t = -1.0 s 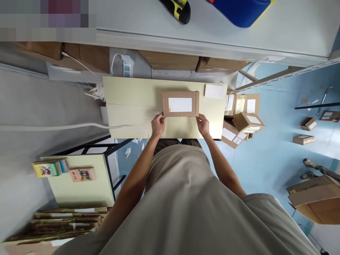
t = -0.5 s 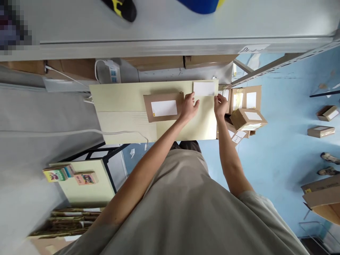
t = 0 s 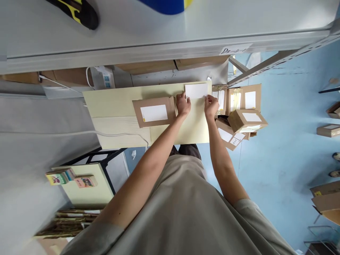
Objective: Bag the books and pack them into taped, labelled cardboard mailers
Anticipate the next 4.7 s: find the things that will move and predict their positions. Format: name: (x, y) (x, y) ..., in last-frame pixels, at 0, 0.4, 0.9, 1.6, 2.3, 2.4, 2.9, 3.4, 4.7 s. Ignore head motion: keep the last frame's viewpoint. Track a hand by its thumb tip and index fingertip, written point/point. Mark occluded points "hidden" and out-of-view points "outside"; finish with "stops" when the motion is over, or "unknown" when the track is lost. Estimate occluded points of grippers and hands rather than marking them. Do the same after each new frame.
white adhesive label: (197, 91) (196, 90) (196, 89) (198, 91) (198, 90) (198, 90) (199, 90) (215, 87) (167, 119)
right hand: (207, 94)/(206, 96) (208, 90)/(204, 95) (190, 95)/(188, 96) (204, 87)/(203, 93) (205, 88)/(204, 87) (205, 88)/(204, 87) (204, 86)/(207, 84) (220, 81)/(219, 85) (180, 112)/(184, 117)

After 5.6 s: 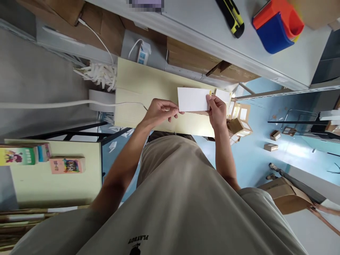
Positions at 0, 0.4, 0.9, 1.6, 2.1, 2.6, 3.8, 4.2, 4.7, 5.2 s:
white adhesive label: (194, 99) (179, 94) (165, 87) (144, 97) (170, 99) (185, 110) (198, 109) (194, 102) stops
label backing paper: hidden hidden hidden (140, 94) (89, 70) hidden hidden hidden hidden hidden
left hand: (180, 111)/(180, 113) (163, 104)/(163, 108) (150, 97)/(149, 101) (144, 106)/(147, 107) (86, 76)/(85, 77) (146, 81)/(145, 88) (190, 105)/(186, 108) (184, 100)/(184, 103) (189, 97)/(184, 98) (198, 110)/(193, 97)
right hand: (207, 94)/(205, 101) (192, 87)/(191, 96) (178, 81)/(179, 91) (145, 102)/(152, 107) (177, 99)/(182, 107) (193, 111)/(194, 116) (210, 111)/(206, 116) (204, 104)/(202, 109) (204, 105)/(203, 106) (195, 106)/(199, 97)

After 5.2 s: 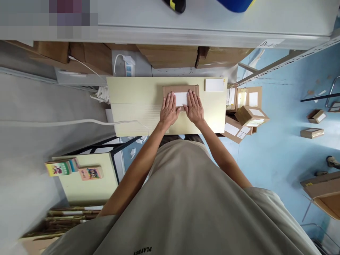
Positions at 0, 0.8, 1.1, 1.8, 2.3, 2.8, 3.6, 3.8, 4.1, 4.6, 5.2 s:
small brown cardboard mailer box: (181, 97) (189, 106) (198, 129) (241, 131) (268, 104) (244, 102) hidden hidden hidden hidden hidden
white adhesive label: (181, 98) (188, 98) (198, 124) (241, 124) (270, 99) (244, 96) hidden hidden hidden hidden hidden
right hand: (181, 104)/(185, 93) (203, 112)/(202, 109) (214, 125)/(212, 127) unknown

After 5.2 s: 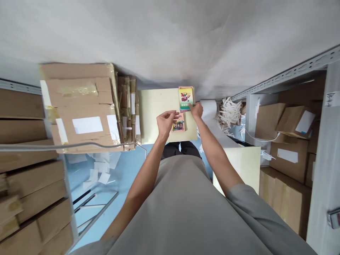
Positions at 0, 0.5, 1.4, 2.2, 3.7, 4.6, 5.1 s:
green and yellow book: (186, 98) (192, 108) (232, 185) (261, 201) (276, 213) (274, 204) (243, 166)
left hand: (175, 112)/(177, 112) (177, 113)/(177, 113) (235, 189)/(226, 178) (265, 213)/(256, 201) (274, 212)/(272, 205) (279, 204)/(263, 193) (243, 163)/(243, 160)
right hand: (188, 102)/(192, 104) (196, 111)/(197, 112) (245, 184)/(244, 175) (264, 210)/(257, 201) (282, 225)/(272, 211) (285, 221)/(267, 210) (248, 172)/(246, 170)

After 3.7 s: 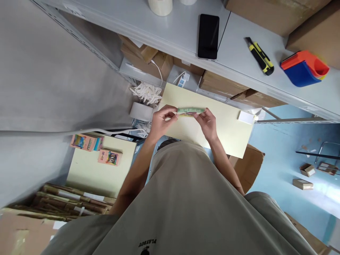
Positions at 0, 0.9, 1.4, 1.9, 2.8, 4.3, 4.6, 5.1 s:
green and yellow book: (191, 111) (187, 108) (176, 109) (173, 97) stops
translucent white wrapping sheet: hidden hidden hidden hidden (181, 111) (180, 118) (217, 125) (202, 128)
left hand: (181, 116)/(179, 113) (179, 107)/(177, 113) (170, 110)/(170, 107) (168, 99)/(170, 96) (170, 65)/(173, 58) (167, 109)/(168, 106) (193, 114)/(192, 114) (197, 127)/(198, 128)
right hand: (194, 114)/(193, 112) (195, 109)/(194, 116) (180, 108)/(181, 107) (177, 103)/(175, 101) (212, 66)/(207, 61) (198, 115)/(202, 117) (259, 126)/(257, 132) (232, 135)/(232, 137)

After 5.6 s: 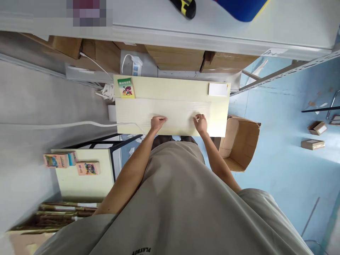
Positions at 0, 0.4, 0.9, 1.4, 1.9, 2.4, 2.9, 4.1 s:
green and yellow book: (126, 88) (126, 88) (126, 88) (125, 89) (139, 88) (191, 116) stops
translucent white wrapping sheet: (170, 117) (163, 115) (163, 115) (163, 115) (163, 115) (163, 115) (165, 116) (158, 115)
left hand: (168, 119)/(167, 120) (156, 112)/(155, 115) (125, 101)/(125, 105) (127, 93)/(125, 89) (133, 88)/(134, 89) (186, 118)/(187, 117) (187, 117)/(187, 115) (185, 120)/(185, 116)
right hand: (196, 118)/(196, 117) (191, 118)/(191, 119) (136, 100)/(139, 102) (141, 100)/(142, 101) (144, 96)/(149, 95) (195, 119)/(196, 123) (206, 121)/(207, 121) (196, 110)/(196, 111)

